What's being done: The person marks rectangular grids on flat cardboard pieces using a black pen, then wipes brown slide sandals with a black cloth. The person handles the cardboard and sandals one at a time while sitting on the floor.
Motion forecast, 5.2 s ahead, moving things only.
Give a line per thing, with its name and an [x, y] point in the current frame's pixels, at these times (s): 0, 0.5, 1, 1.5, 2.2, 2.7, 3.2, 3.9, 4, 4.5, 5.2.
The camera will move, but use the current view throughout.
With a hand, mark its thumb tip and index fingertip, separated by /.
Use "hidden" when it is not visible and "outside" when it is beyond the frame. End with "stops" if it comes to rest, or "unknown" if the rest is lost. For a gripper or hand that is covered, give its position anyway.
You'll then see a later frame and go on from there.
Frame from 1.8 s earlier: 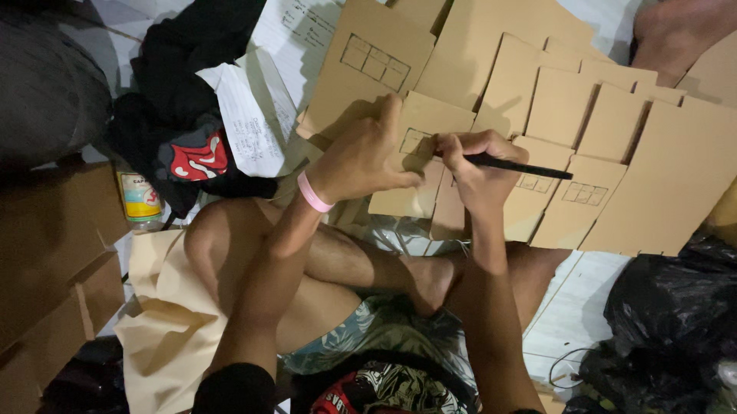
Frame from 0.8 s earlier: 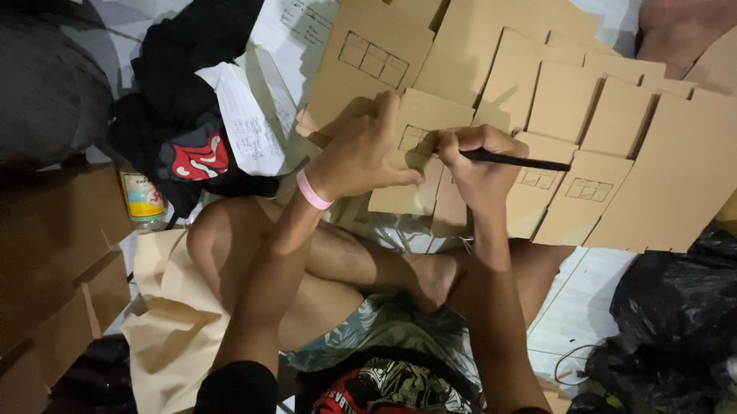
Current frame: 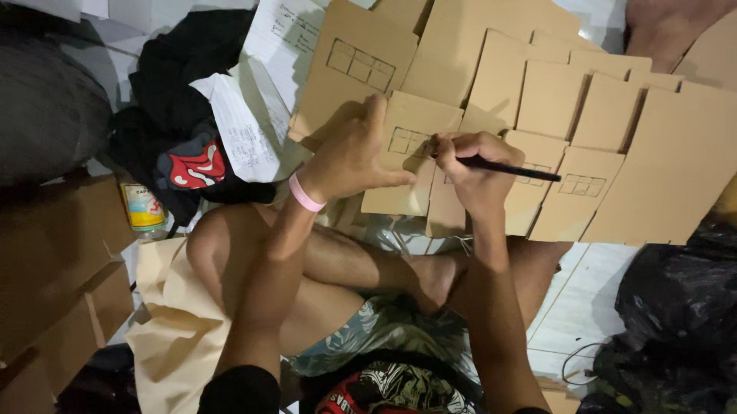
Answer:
black pen: [501, 168] [497, 163] [699, 168] [565, 167] [559, 167] [577, 273] [529, 305] [472, 342] [476, 340] [456, 377] hidden
bunch of marked flat cardboard pieces: [553, 169] [547, 168] [510, 135] [468, 89] [502, 60] [619, 129] [725, 100] [684, 39] stops
loose pile of flat cardboard pieces: [391, 60] [391, 60] [391, 60] [391, 60] [391, 60] [391, 60] outside [481, 5] [481, 5] hidden hidden
thick stack of flat brown cardboard: hidden hidden hidden hidden hidden [516, 410] [516, 410] [516, 410] [516, 410] [516, 410] [489, 400]
left hand: [411, 179]/[386, 108] [409, 178]/[382, 99] [386, 159]/[365, 85] [466, 161]/[435, 108] [418, 127]/[355, 77] [387, 192]/[379, 178] [423, 71]/[424, 47] [399, 162]/[394, 151] [422, 168]/[418, 156] [597, 254]/[596, 237] [523, 382]/[549, 365]
right hand: [443, 137]/[454, 156] [441, 135]/[457, 156] [690, 160]/[693, 164] [573, 164]/[580, 155] [582, 172]/[610, 149] [608, 258]/[603, 247] outside [495, 345]/[507, 345] [497, 348]/[510, 348] [489, 399]/[498, 402] [420, 384]/[426, 385]

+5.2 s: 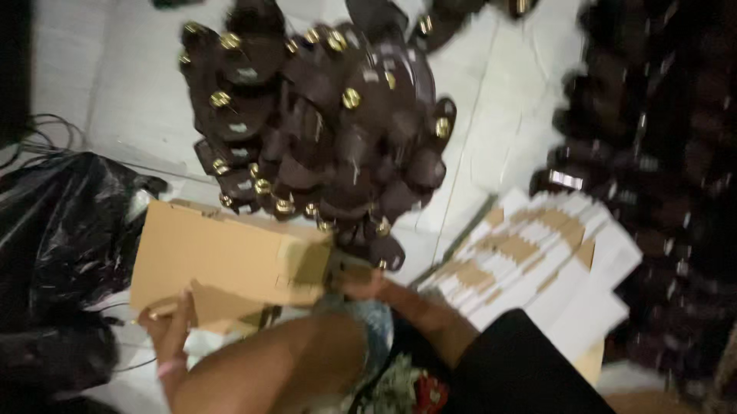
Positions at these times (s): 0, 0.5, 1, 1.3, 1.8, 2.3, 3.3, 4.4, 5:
black pen: hidden hidden [337, 284] hidden hidden hidden [352, 304] stops
thick stack of flat brown cardboard: [230, 265] [238, 262] [225, 300] [251, 330] [228, 361] [208, 335] [224, 305] stops
left hand: [189, 296]/[149, 309] [180, 273]/[168, 270] [172, 351]/[153, 345] [182, 387]/[157, 380] outside outside [209, 241]/[171, 233] outside outside
right hand: [331, 288]/[321, 283] [327, 282]/[318, 269] [326, 288]/[310, 263] [322, 302]/[315, 257] [294, 269]/[282, 236] [323, 314]/[302, 306] [391, 325]/[391, 305] outside outside

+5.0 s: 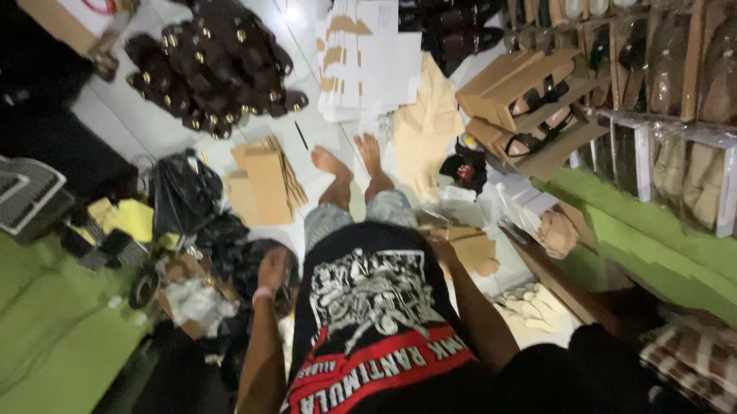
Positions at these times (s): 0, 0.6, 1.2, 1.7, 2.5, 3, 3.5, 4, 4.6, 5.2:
clear bottle with green cap and yellow label: hidden [477, 134] [477, 134] [459, 152] [426, 156] [332, 185] [311, 192] [306, 206] [308, 202] [312, 193]
black cloth with red lips print: [464, 169] [464, 169] [464, 169] [464, 169] [464, 169] [464, 169] [458, 165] [376, 125] [334, 132] [333, 152]
left hand: [289, 234]/[286, 233] [383, 150]/[384, 144] [435, 155]/[442, 152] [400, 137]/[404, 134] [382, 172]/[375, 161] [346, 169]/[338, 169] [324, 177]/[315, 173] [316, 190]/[305, 187] [317, 178]/[313, 179] [330, 169]/[323, 166]
right hand: [416, 232]/[417, 234] [459, 171]/[458, 169] [473, 170]/[472, 173] [477, 165]/[486, 155] [435, 142]/[448, 128] [442, 142]/[446, 131] [455, 158]/[463, 149] [408, 122]/[412, 103] [347, 128]/[353, 112] [346, 138]/[347, 139]

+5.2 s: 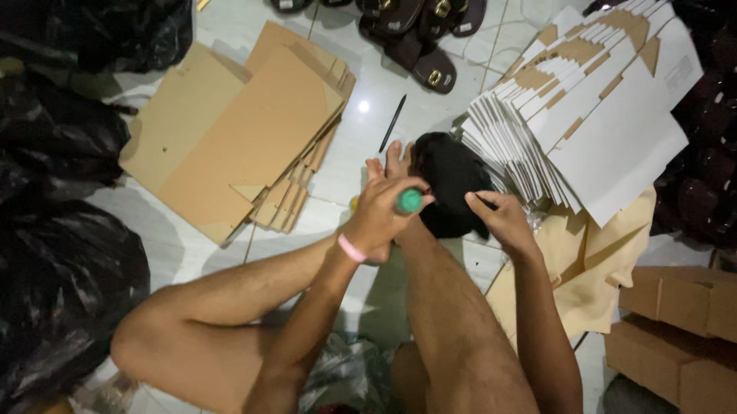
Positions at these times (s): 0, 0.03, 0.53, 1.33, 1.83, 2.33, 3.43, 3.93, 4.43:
clear bottle with green cap and yellow label: [389, 202] [394, 203] [441, 164] [383, 170] [357, 195] [367, 202] hidden [302, 72] [378, 112]
black cloth with red lips print: [451, 184] [450, 184] [544, 184] [481, 214] [480, 221] [484, 222] [609, 171] [584, 157] [490, 152]
left hand: [427, 203]/[420, 187] [432, 203]/[425, 185] [476, 166]/[465, 158] [424, 178]/[422, 167] [389, 184]/[389, 177] [398, 195]/[400, 187] unknown
right hand: [477, 187]/[470, 192] [482, 191]/[479, 192] outside/[722, 151] [547, 274]/[541, 268] [470, 245]/[481, 225] [532, 246]/[522, 247] [380, 139]/[396, 125] outside/[722, 194] [594, 186]/[600, 136]

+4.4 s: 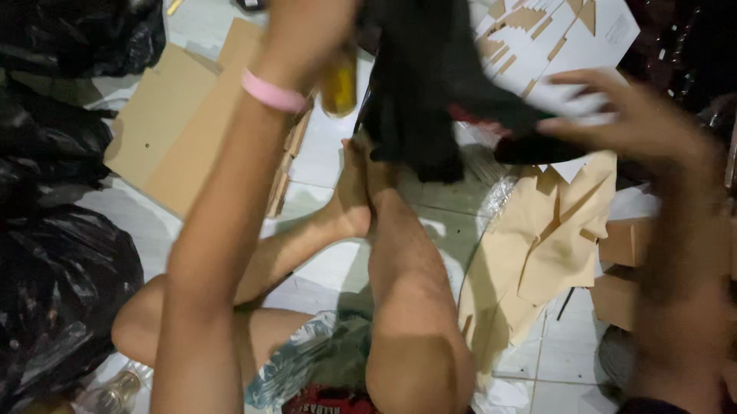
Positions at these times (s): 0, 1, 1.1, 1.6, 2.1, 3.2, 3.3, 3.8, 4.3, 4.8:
clear bottle with green cap and yellow label: [339, 78] [260, 239] [261, 241] [288, 211] [318, 218] [399, 168] [392, 165] [412, 141] [364, 70] [478, 35]
black cloth with red lips print: [432, 86] [385, 146] [383, 146] [402, 155] [435, 166] [459, 160] [450, 154] [423, 162] [393, 127] [425, 114]
left hand: outside/[370, 3] [290, 227]/[287, 222] [291, 228]/[289, 222] [337, 207]/[334, 194] [369, 214]/[361, 195] [442, 162]/[410, 29] [435, 155]/[399, 25] [141, 318]/[123, 303] [162, 251]/[195, 242] [200, 241]/[239, 231]
right hand: [548, 133]/[549, 89] [350, 181]/[359, 175] [352, 168]/[355, 164] [429, 185]/[426, 184] [528, 184]/[530, 172] [439, 135]/[467, 101] [429, 130]/[456, 102] [459, 97]/[449, 94] [412, 54]/[425, 49] [513, 32]/[495, 24]

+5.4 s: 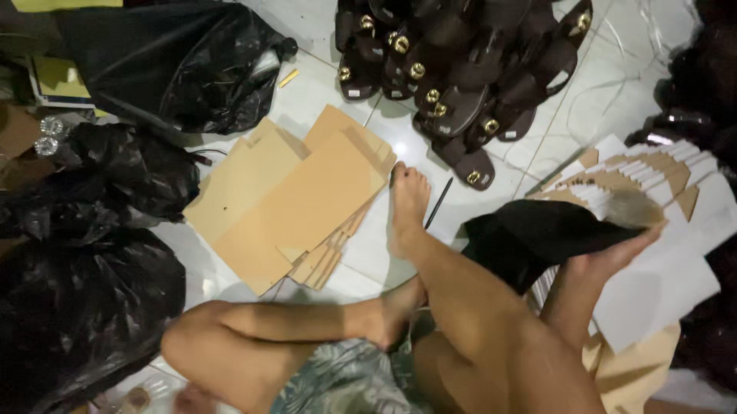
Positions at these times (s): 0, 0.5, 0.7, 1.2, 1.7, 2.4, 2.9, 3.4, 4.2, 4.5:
clear bottle with green cap and yellow label: [628, 210] [549, 161] [536, 164] [512, 146] stops
black cloth with red lips print: [532, 239] [514, 227] [511, 229] [513, 230] [487, 234] [451, 203] [440, 213] [449, 220] [455, 206] [451, 219]
brown slide sandal with gold buckle: hidden outside outside outside [382, 20] [380, 106] [367, 199] [383, 196] [379, 180] [376, 173]
brown slide sandal with gold buckle: hidden hidden hidden hidden [411, 127] [366, 219] [309, 266] stops
left hand: [387, 285]/[403, 298] [421, 65]/[400, 37] [471, 12]/outside [452, 26]/outside [357, 83]/[330, 53] [373, 143]/[370, 125] [378, 225]/[369, 197] [375, 231]/[381, 195] [393, 209]/[392, 180] [387, 214]/[410, 190]
right hand: [664, 224]/[655, 205] [561, 158]/[575, 159] [550, 161]/[562, 161] [560, 181]/[569, 172] [527, 206]/[525, 193] [460, 175]/[462, 161] [446, 201]/[451, 208] [463, 223]/[460, 207] [474, 192]/[467, 180] [465, 222]/[459, 213]

